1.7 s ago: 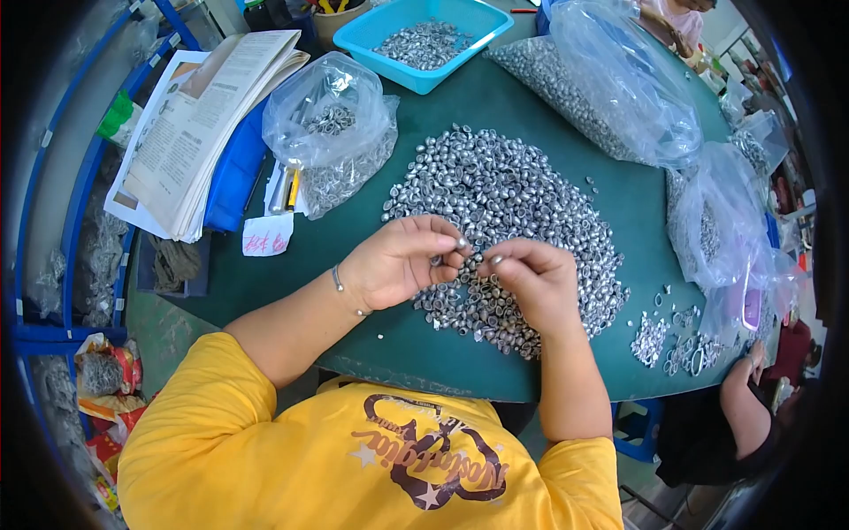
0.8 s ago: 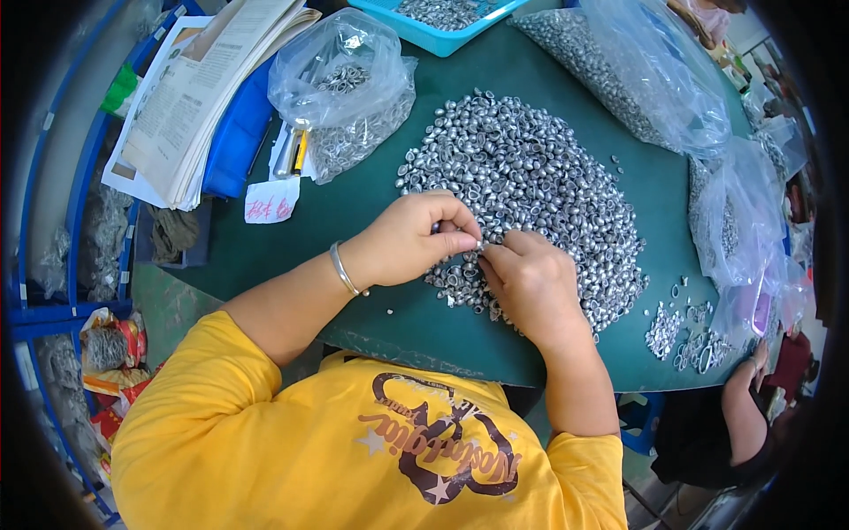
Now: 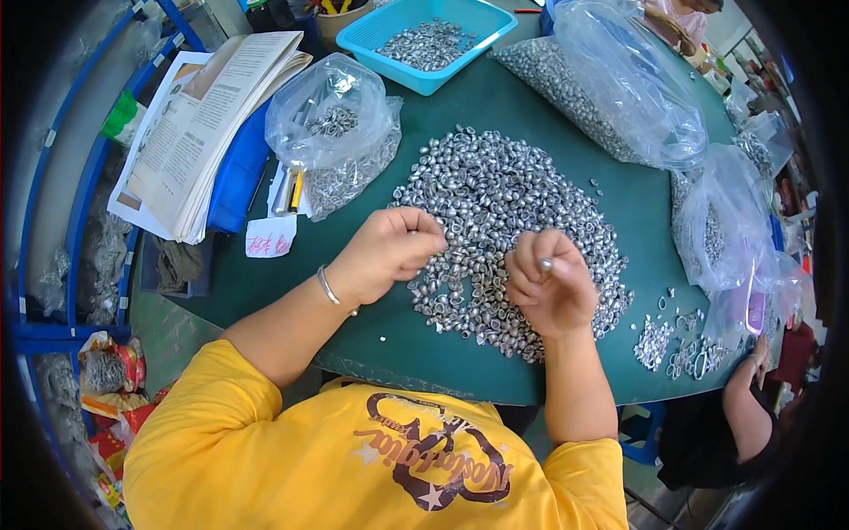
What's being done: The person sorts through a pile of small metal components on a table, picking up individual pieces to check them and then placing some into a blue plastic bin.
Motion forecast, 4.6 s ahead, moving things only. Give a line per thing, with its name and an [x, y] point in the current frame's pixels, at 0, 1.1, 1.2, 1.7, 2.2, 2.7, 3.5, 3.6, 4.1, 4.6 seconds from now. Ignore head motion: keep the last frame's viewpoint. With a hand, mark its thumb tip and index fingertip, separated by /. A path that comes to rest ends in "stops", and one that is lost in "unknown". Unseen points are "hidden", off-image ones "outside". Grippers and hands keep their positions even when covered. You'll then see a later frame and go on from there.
small silver metal cap: hidden [480, 272] [491, 268] [518, 242] [538, 257] hidden hidden hidden hidden hidden
small silver metal cap: hidden hidden hidden hidden hidden hidden [464, 291] [485, 287] hidden hidden
left hand: [440, 244]/[439, 243] [444, 242]/[457, 242] [442, 242]/[458, 242] [438, 138]/[448, 140] [459, 167]/[458, 167] [416, 286]/[416, 276] [417, 272]/[424, 272] [418, 270]/[426, 265] [423, 317]/[425, 309] [428, 279]/[428, 286]
right hand: [561, 260]/[547, 262] [480, 276]/[482, 266] [493, 274]/[488, 260] [533, 235]/[519, 234] [549, 230]/[540, 243] [455, 303]/[456, 295] [471, 298]/[468, 280] [486, 294]/[474, 281] [450, 312]/[453, 307] [478, 288]/[466, 289]

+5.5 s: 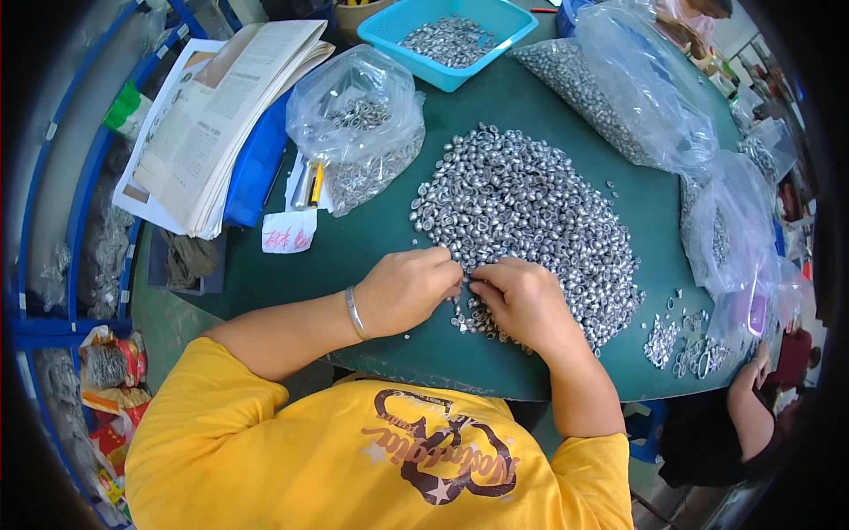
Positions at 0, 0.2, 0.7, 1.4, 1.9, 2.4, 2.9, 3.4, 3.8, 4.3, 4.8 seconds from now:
handful of silver metal caps: hidden hidden hidden hidden hidden hidden hidden hidden hidden [474, 286] [488, 330]
left hand: [455, 293]/[456, 283] [464, 272]/[459, 269] [445, 245]/[457, 240] [444, 230]/[447, 225] [480, 236]/[472, 229] [466, 215]/[472, 227] [454, 200]/[455, 197] [475, 240]/[478, 227] [474, 235]/[487, 226] [484, 239]/[503, 275] [513, 294]/[505, 328]
right hand: [482, 283]/[482, 278] [497, 245]/[495, 239] [499, 249]/[494, 245] [479, 252]/[476, 243] [542, 217]/[530, 202] [541, 224]/[529, 221] [498, 237]/[501, 230] [504, 249]/[504, 237] [553, 225]/[536, 223] [537, 230]/[530, 238] [505, 233]/[500, 207]

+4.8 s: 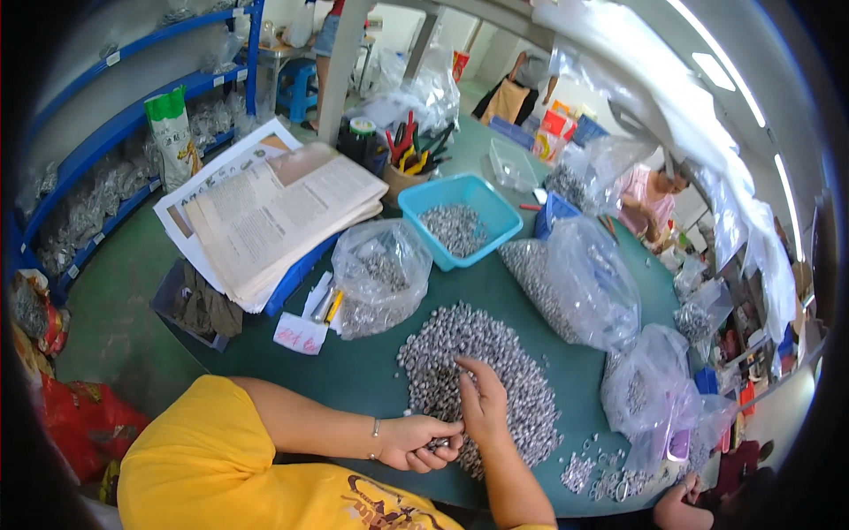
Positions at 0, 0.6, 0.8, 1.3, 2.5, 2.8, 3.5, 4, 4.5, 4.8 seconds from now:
handful of silver metal caps: [439, 444] [417, 473] [417, 473] [419, 473] [420, 470] [419, 471] [419, 466] [420, 443] [589, 259] hidden
left hand: [461, 421]/[453, 443] [445, 459]/[442, 476] unknown
right hand: [464, 379]/[464, 361] [453, 415]/[450, 398] [448, 377]/[451, 368] [448, 390]/[451, 380] [452, 390]/[474, 365] [452, 390]/[459, 386] [484, 263]/[483, 252] [512, 377]/[508, 370] [534, 386]/[533, 378] [547, 384]/[546, 377]

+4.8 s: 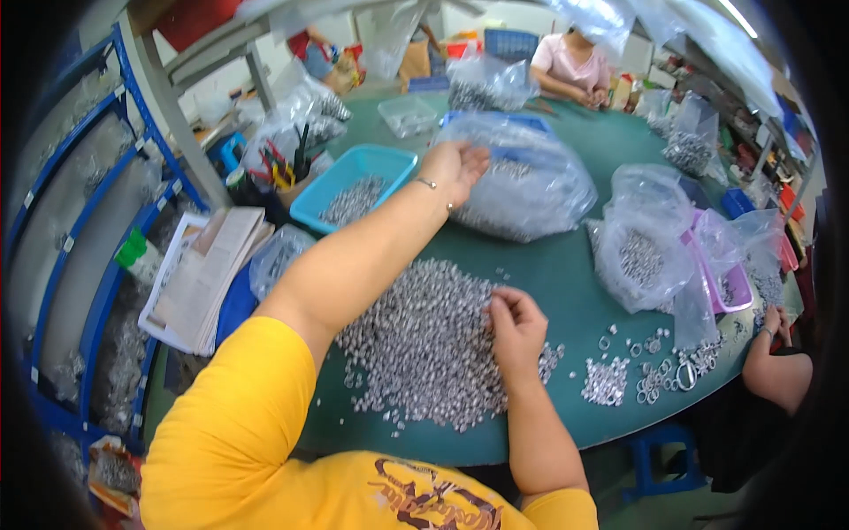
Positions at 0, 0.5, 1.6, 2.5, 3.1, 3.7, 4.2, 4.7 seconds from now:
left hand: [462, 142]/[472, 146] [366, 336]/[369, 328] [375, 354]/[374, 348] [370, 363]/[378, 356] [365, 346]/[368, 340] [366, 342]/[367, 337] [362, 335]/[373, 335] [361, 346]/[370, 338]
right hand: [497, 301]/[494, 293] [441, 358]/[440, 355] [398, 344]/[396, 338] [401, 372]/[397, 339] [419, 349]/[416, 347] [384, 354]/[391, 352] [389, 352]/[391, 345] [393, 353]/[395, 338]

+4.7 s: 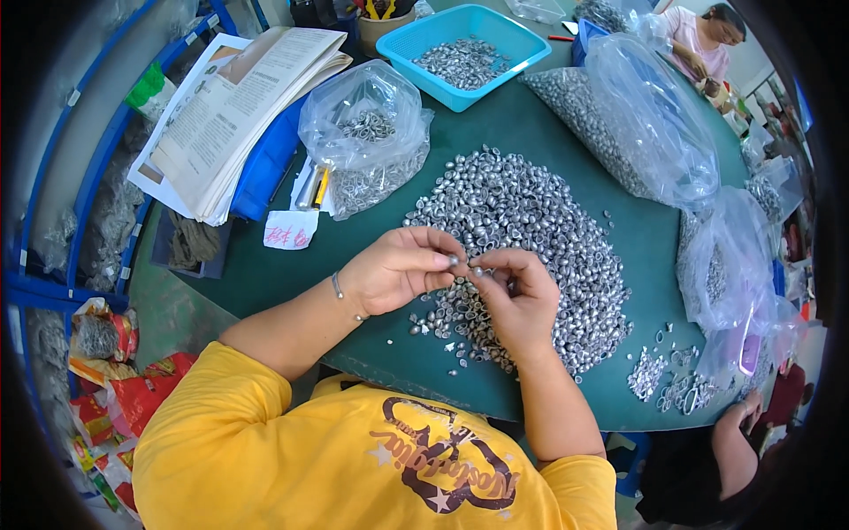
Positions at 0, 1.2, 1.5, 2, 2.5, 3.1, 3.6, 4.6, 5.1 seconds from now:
left hand: [441, 253]/[455, 245] [417, 237]/[421, 228] [419, 236]/[420, 227] [422, 223]/[419, 215] [418, 222]/[427, 231] [408, 237]/[402, 231] [401, 230]/[401, 226] [417, 245]/[418, 231] [400, 214]/[401, 207]
right hand: [478, 272]/[491, 255] [454, 285]/[457, 275] [462, 278]/[461, 265] [516, 253]/[510, 250] [507, 254]/[499, 255] stops

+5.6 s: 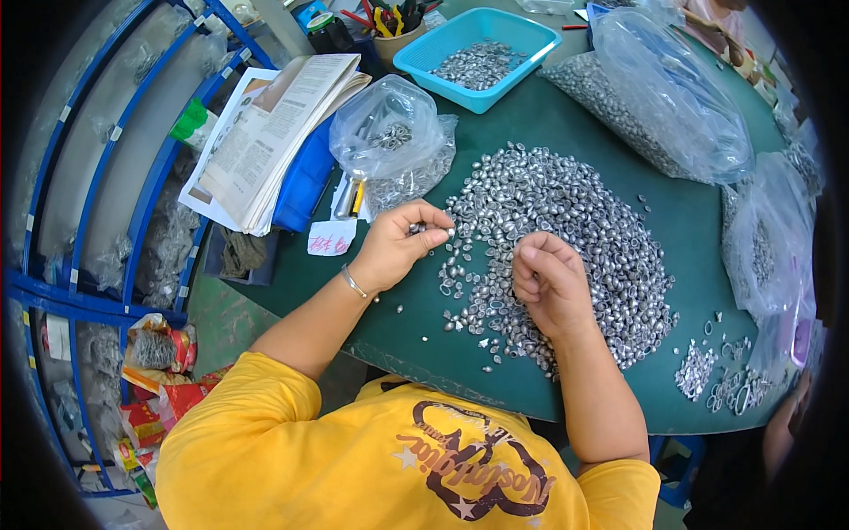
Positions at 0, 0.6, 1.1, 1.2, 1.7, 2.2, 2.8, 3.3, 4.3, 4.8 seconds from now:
left hand: [444, 237]/[447, 228] [437, 224]/[432, 213] [439, 211]/[441, 205] [436, 211]/[438, 205] [437, 220]/[438, 215] [440, 224]/[445, 218] [412, 201]/[412, 207] [456, 260]/[459, 254] [446, 223]/[462, 220] [451, 230]/[459, 240]
right hand: [526, 247]/[519, 249] [527, 247]/[521, 251] [526, 248]/[519, 249] [526, 248]/[519, 249] [493, 270]/[493, 271] [478, 272]/[477, 267] [483, 281]/[481, 269] [477, 278]/[468, 268] [466, 279]/[469, 274] [503, 276]/[491, 285]

